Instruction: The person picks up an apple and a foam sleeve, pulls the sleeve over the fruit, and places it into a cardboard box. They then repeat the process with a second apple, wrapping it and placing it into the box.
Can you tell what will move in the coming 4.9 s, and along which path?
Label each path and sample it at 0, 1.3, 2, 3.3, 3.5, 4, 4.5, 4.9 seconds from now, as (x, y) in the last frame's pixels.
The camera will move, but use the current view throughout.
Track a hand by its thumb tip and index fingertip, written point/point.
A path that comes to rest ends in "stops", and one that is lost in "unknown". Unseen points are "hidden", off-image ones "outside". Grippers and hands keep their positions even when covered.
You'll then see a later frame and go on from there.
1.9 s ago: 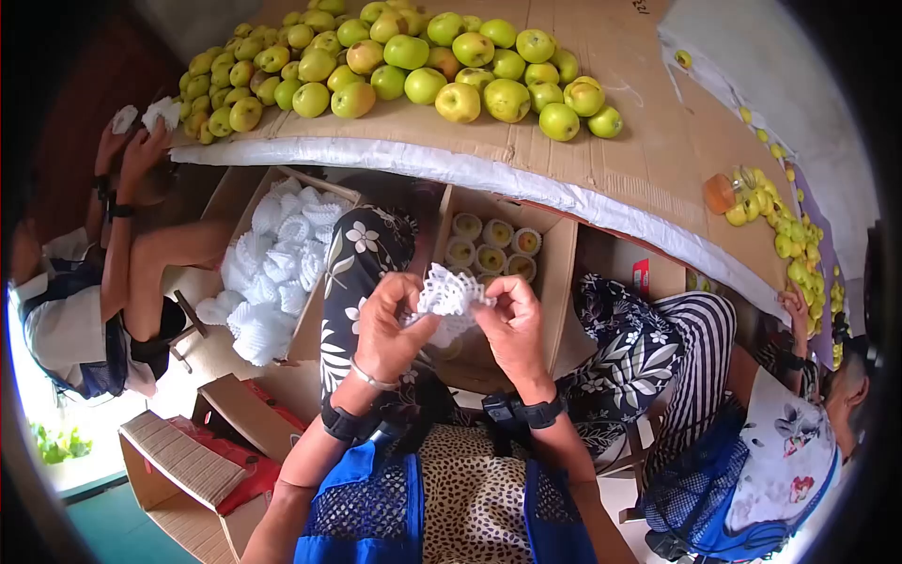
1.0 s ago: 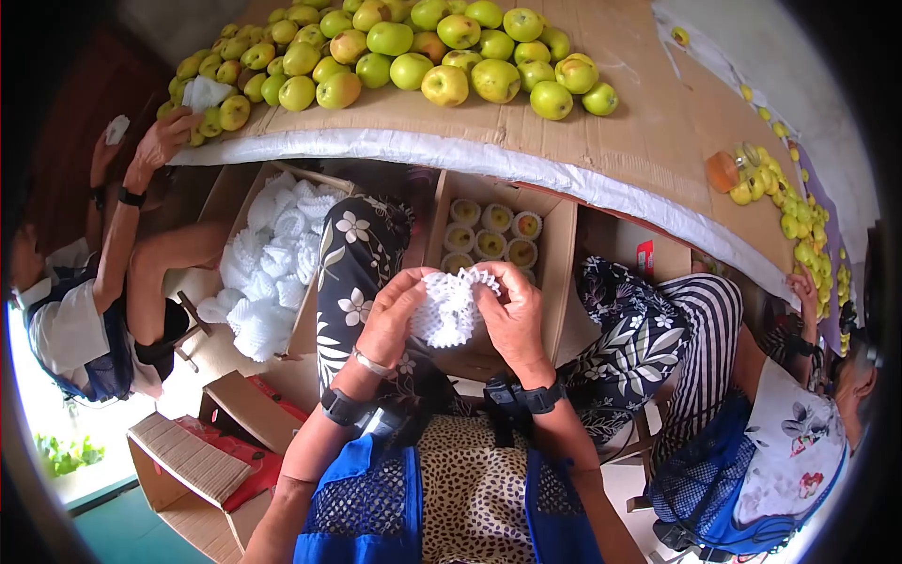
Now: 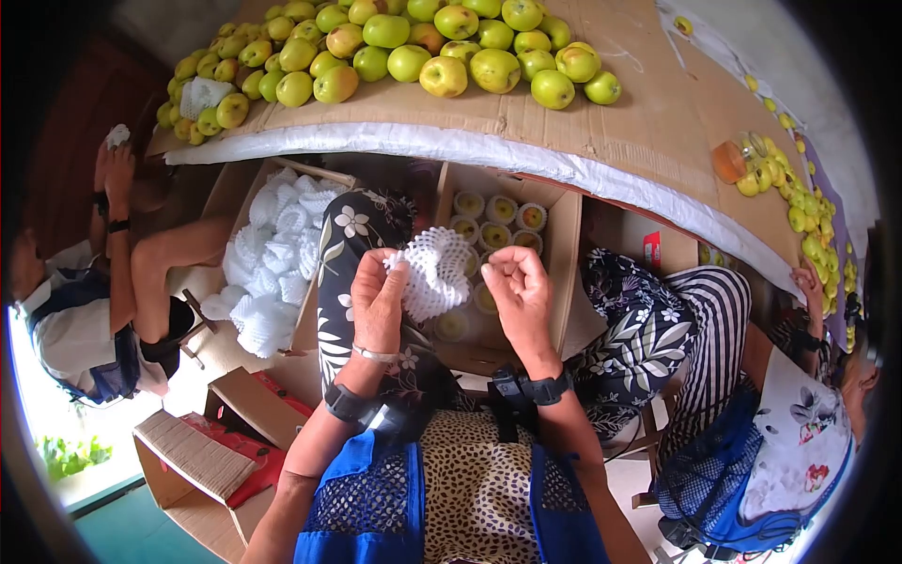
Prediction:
white foam net sleeve: (435, 274) (456, 271) (516, 265) (435, 293) (437, 279) (420, 242) (373, 242) (353, 245)
yellow-green apple: (576, 62) (576, 62) (576, 62) (576, 62) (576, 62) (576, 62) (574, 62) (614, 64)
left hand: (402, 263)/(404, 258) (406, 269)/(411, 257) (438, 307)/(428, 259) (394, 260)/(386, 262) (382, 253)/(375, 252) (399, 238)/(404, 208) (366, 262)/(371, 194) (356, 250)/(331, 213)
right hand: (481, 275)/(490, 262) (529, 251)/(530, 235) (523, 250)/(504, 242) (448, 300)/(451, 285) (461, 275)/(468, 269) (419, 249)/(425, 218) (582, 83)/(577, 42) (599, 75)/(620, 49)

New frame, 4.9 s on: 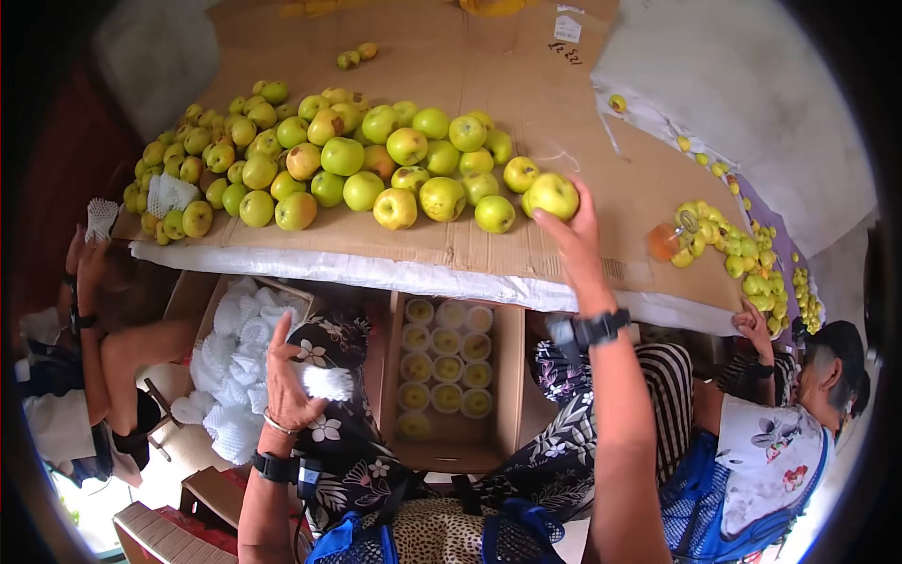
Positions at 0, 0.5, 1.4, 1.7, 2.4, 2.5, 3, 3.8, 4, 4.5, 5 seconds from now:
white foam net sleeve: (327, 382) (356, 403) (422, 451) (438, 426) (431, 407) (441, 403) (447, 403) (450, 395) (449, 402) (437, 397) (427, 398)
yellow-green apple: (552, 197) (526, 354) (481, 439) (489, 433) (462, 459) (457, 444) (464, 420) (460, 416) (450, 418) (438, 417) (424, 412)
left hand: (330, 386)/(304, 352) (356, 419)/(342, 379) (419, 459)/(396, 397) (431, 446)/(412, 405) (425, 412)/(412, 406) (427, 413)/(422, 403) (429, 422)/(425, 417) (450, 424)/(431, 387) (442, 429)/(423, 379) (443, 434)/(422, 380) (418, 428)/(407, 377)
right hand: (539, 211)/(559, 178) (566, 354)/(520, 327) (516, 437)/(469, 409) (511, 447)/(488, 398) (469, 485)/(459, 424) (463, 469)/(455, 413) (459, 454)/(485, 380) (453, 427)/(486, 394) (470, 423)/(480, 390) (470, 419)/(469, 412) (437, 441)/(468, 400)

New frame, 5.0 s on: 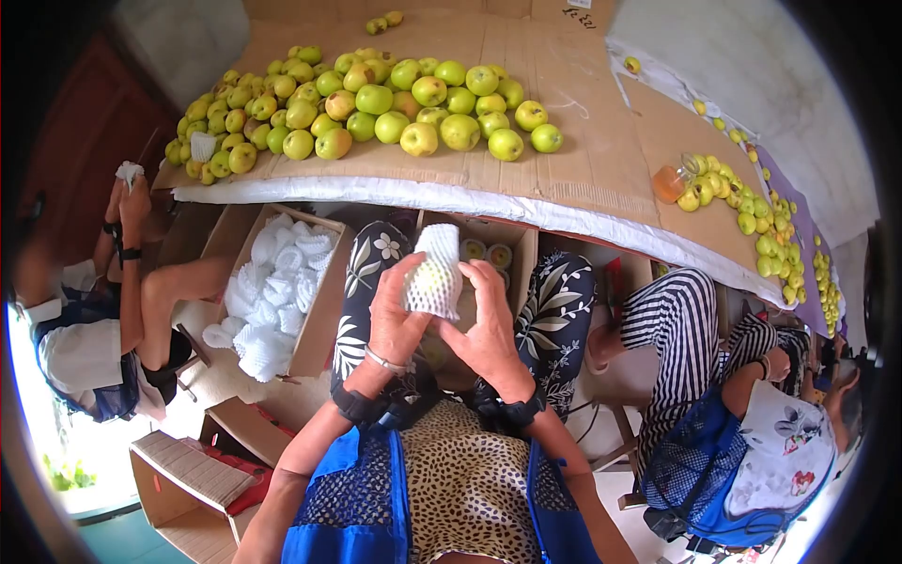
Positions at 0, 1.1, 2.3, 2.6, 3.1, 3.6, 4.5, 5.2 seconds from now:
white foam net sleeve: (434, 274) (462, 310) (426, 308) (458, 318) (451, 312) (425, 300) (438, 306) (422, 325)
yellow-green apple: (431, 286) (449, 300) (415, 304) (445, 313) (439, 308) (404, 295) (427, 308) (424, 325)
left hand: (426, 308)/(418, 256) (436, 268)/(453, 253) (422, 305)/(411, 278) (431, 285)/(441, 286) (429, 284)/(441, 281) (395, 276)/(410, 268) (427, 289)/(426, 281) (411, 290)/(436, 279)
right hand: (442, 317)/(467, 268) (450, 314)/(465, 285) (447, 319)/(449, 295) (438, 337)/(448, 290) (448, 310)/(468, 258) (449, 321)/(445, 291) (434, 321)/(447, 275) (444, 327)/(449, 291)

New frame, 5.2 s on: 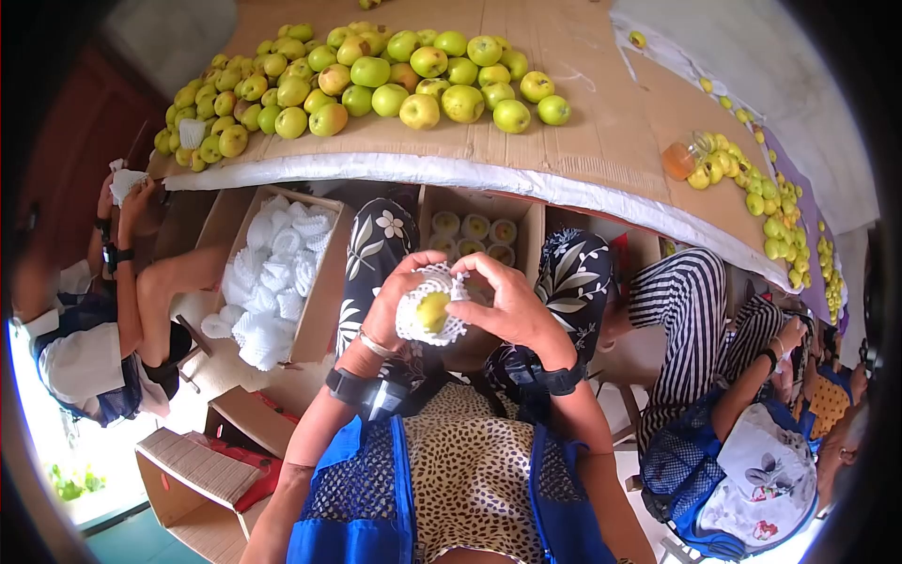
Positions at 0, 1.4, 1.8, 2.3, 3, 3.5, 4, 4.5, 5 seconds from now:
white foam net sleeve: (430, 310) (421, 284) (433, 289) (416, 285) (451, 290) (454, 282) (454, 282) (438, 265) (460, 299)
yellow-green apple: (431, 310) (418, 280) (429, 282) (415, 271) (451, 289) (454, 286) (454, 283) (437, 264) (459, 298)
left hand: (417, 272)/(443, 260) (382, 263)/(414, 254) (403, 267)/(413, 259) (377, 259)/(412, 242) (462, 293)/(442, 254) (468, 303)/(447, 254) (463, 287)/(455, 249) (435, 263)/(439, 243) (349, 230)/(334, 198)
right hand: (454, 312)/(458, 273) (443, 309)/(458, 284) (439, 310)/(449, 287) (458, 312)/(490, 263) (440, 320)/(472, 242) (484, 273)/(467, 257) (487, 262)/(464, 253) (448, 271)/(448, 244) (459, 296)/(463, 285)

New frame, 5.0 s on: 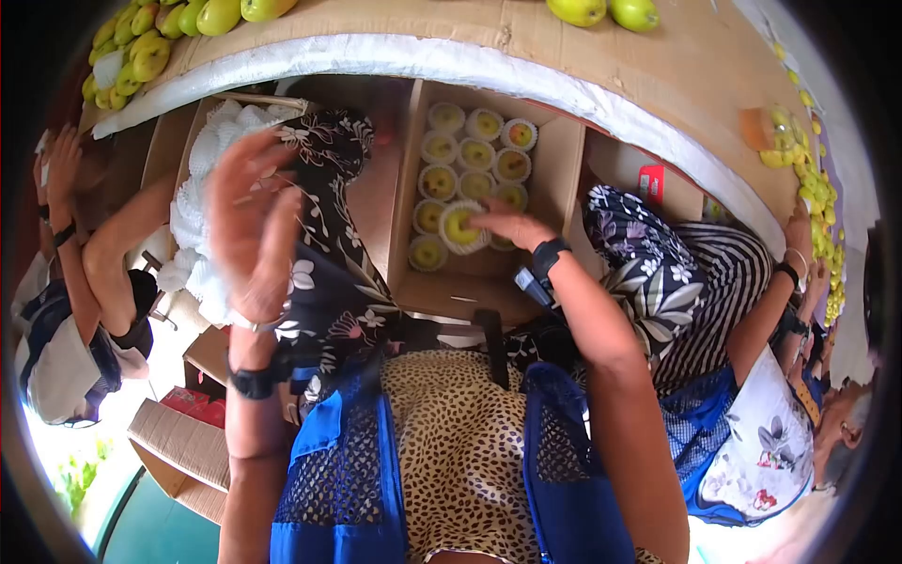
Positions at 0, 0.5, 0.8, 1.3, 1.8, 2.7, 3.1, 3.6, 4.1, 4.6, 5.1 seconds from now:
white foam net sleeve: (464, 227) (468, 264) (463, 260) (463, 263) hidden hidden hidden hidden hidden hidden hidden
yellow-green apple: (462, 226) (468, 264) (463, 260) (463, 263) hidden hidden hidden hidden hidden hidden hidden
white foam net sleeve: hidden hidden hidden hidden hidden hidden hidden hidden (304, 284) (402, 311) (441, 368)
left hand: (288, 191)/(255, 134) (274, 192)/(240, 155) (273, 194)/(240, 158) (279, 190)/(245, 150) (275, 194)/(240, 154) (251, 237)/(245, 223) (243, 243)/(236, 224) (248, 241)/(237, 213) (283, 266)/(282, 233) (370, 256)/(378, 260) (330, 350)/(328, 300)
right hand: (464, 229)/(468, 207) (468, 263)/(476, 252) (462, 259)/(463, 248) (477, 283)/(468, 267) (445, 268)/(451, 267) (413, 311)/(421, 309) (422, 305)/(421, 297) (426, 290)/(426, 276) (386, 340)/(373, 310) (402, 308)/(401, 268) (484, 338)/(457, 316)

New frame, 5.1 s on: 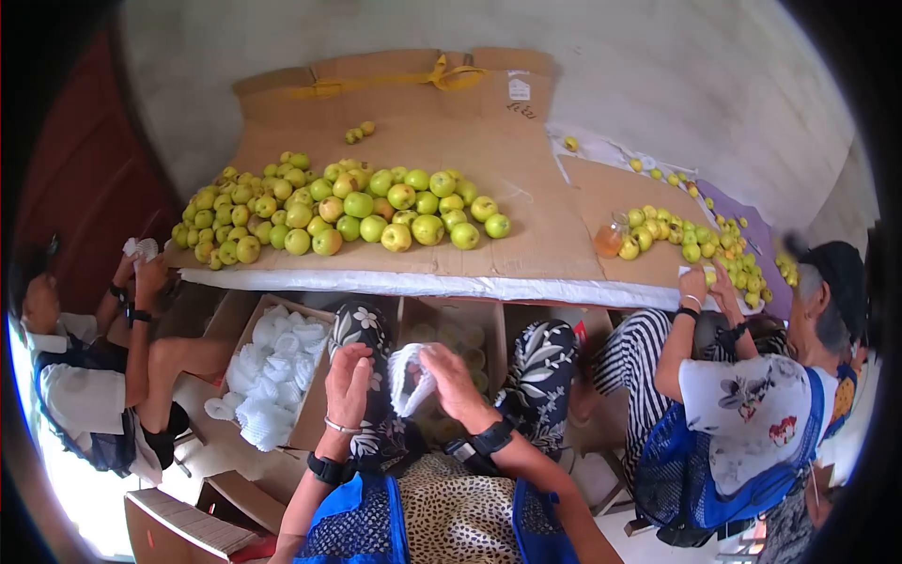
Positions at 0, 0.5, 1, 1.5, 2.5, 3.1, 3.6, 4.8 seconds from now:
white foam net sleeve: (410, 378) (442, 315) (418, 296) (429, 278) (416, 263) (435, 261) (406, 261) (433, 260)
left hand: (364, 362)/(365, 349) (371, 321)/(360, 298) (335, 339)/(324, 320) (426, 261)/(425, 254) (393, 245)/(407, 238) (403, 262)/(414, 253) (370, 255)/(383, 244) (405, 254)/(405, 252)
right hand: (423, 354)/(414, 352) (434, 301)/(432, 296) (421, 266)/(415, 278) (435, 261)/(436, 261) (430, 263)/(426, 264) (459, 236)/(456, 238) (451, 245)/(440, 250) (450, 240)/(458, 232)

